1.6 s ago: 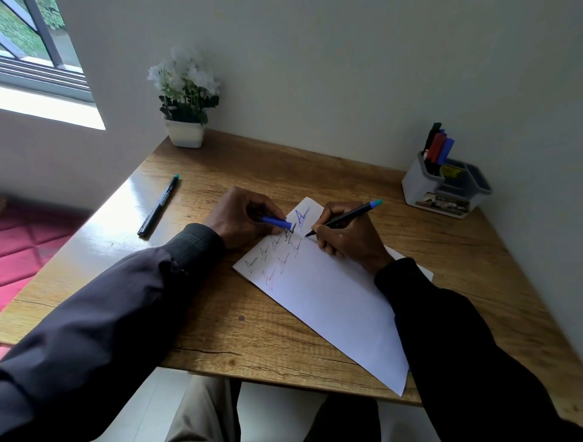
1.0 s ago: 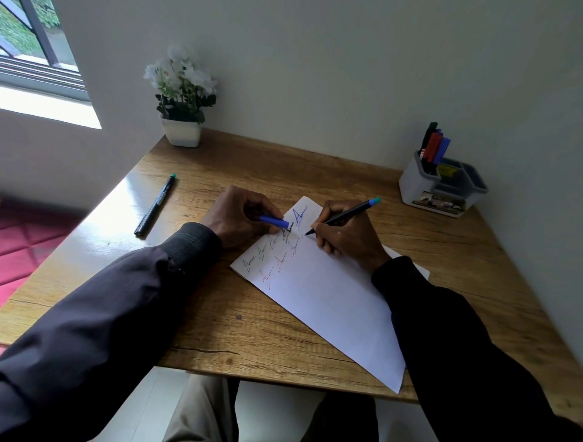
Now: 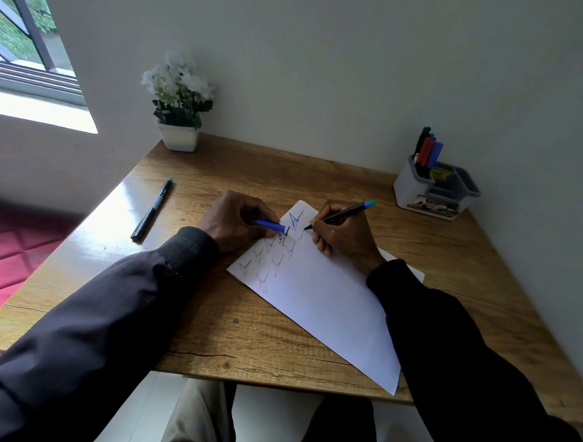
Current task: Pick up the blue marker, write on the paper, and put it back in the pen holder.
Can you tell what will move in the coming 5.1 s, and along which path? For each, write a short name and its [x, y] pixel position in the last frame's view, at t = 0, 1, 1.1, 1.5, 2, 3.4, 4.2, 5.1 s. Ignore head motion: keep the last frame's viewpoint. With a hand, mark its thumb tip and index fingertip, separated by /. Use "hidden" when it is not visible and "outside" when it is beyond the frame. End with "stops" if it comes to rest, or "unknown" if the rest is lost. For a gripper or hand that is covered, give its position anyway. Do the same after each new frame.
blue marker with dark barrel: [340, 215] [340, 221] [340, 221] [344, 216] [349, 210] [326, 209] [366, 182] [445, 155]
blue marker cap: [271, 225] [271, 225] [271, 225] [270, 225] [272, 220] [289, 209] [347, 171] [457, 141]
left hand: [272, 231]/[275, 221] [271, 230]/[275, 220] [271, 230]/[275, 220] [271, 232]/[276, 220] [273, 224]/[277, 217] [285, 213]/[287, 212] [349, 171]/[347, 172] [281, 188]/[282, 194]
right hand: [312, 221]/[316, 225] [312, 232]/[318, 237] [312, 234]/[317, 238] [315, 221]/[319, 227] [319, 210]/[318, 213] [316, 202]/[311, 206] [356, 190]/[359, 177] [429, 167]/[436, 167]

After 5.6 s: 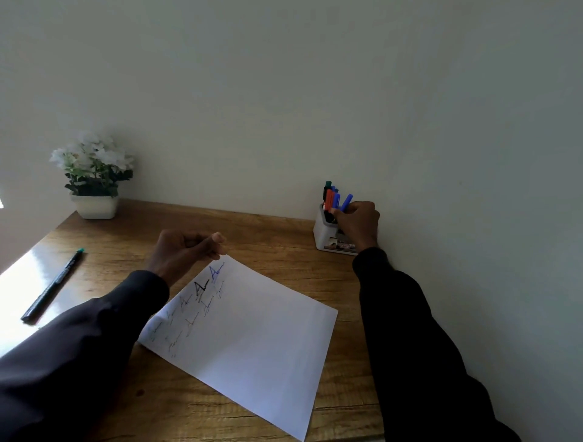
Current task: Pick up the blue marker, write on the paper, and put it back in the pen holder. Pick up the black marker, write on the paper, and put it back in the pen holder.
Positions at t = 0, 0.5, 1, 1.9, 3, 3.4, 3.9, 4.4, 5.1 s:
black marker with green end: [54, 285] [54, 285] [54, 285] [54, 285] [151, 267] [222, 259] [226, 258] [263, 239] [262, 257]
black marker cap: [36, 308] [36, 308] [36, 308] [36, 308] [115, 273] [187, 263] [190, 270] [173, 249] [195, 267]
left hand: [221, 237]/[223, 240] [223, 239]/[225, 242] [222, 239]/[224, 242] [161, 254]/[162, 255] [132, 265]/[129, 268] [188, 262]/[189, 259] [193, 270]/[196, 269] [176, 254]/[176, 252] [199, 275]/[200, 265]
right hand: [331, 211]/[339, 214] [330, 213]/[341, 213] [330, 216]/[342, 213] [251, 250]/[248, 249] [206, 269]/[203, 267] [202, 254]/[198, 256] [217, 250]/[212, 260] [253, 235]/[239, 239] [236, 268]/[237, 270]

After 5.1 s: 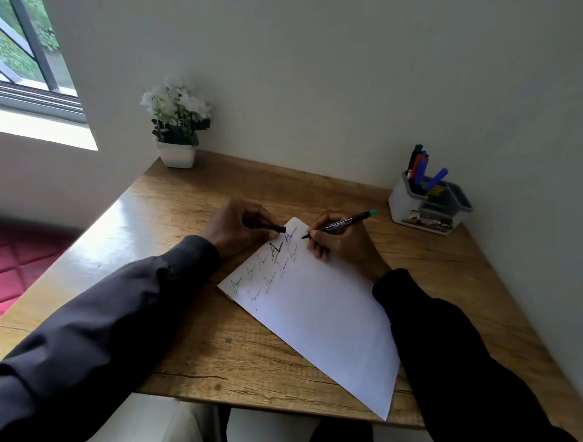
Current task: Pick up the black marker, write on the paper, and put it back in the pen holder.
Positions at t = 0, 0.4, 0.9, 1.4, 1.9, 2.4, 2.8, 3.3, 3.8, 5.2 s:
black marker with green end: [340, 224] [334, 224] [334, 223] [334, 224] [336, 222] [337, 221] [337, 220] [339, 219] [349, 216] [322, 222]
right hand: [311, 232]/[313, 235] [307, 232]/[312, 237] [308, 231]/[312, 235] [308, 231]/[313, 235] [310, 230]/[314, 234] [311, 228]/[315, 233] [314, 228]/[317, 232] [315, 227]/[319, 231] [321, 218]/[320, 221] [317, 217]/[311, 219]

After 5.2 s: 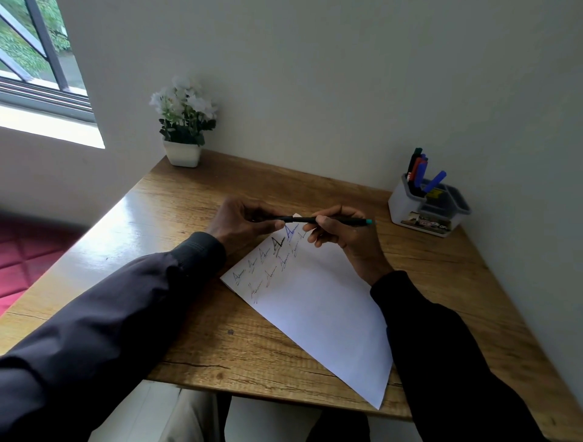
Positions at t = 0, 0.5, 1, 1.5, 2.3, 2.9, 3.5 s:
black marker with green end: [323, 220] [316, 221] [319, 212] [352, 201] [451, 159] [431, 177] [426, 183]
black marker cap: [281, 219] [287, 222] [295, 212] [332, 187] [465, 143] [440, 165] [432, 172]
left hand: [280, 223]/[284, 216] [284, 226]/[288, 218] [293, 215]/[291, 212] [340, 189]/[333, 189] [274, 202]/[269, 208] stops
right hand: [318, 216]/[313, 218] [310, 221]/[310, 219] [325, 206]/[322, 205] [342, 205]/[345, 193] [446, 161]/[451, 161] [424, 188]/[429, 185] [424, 194]/[428, 184]

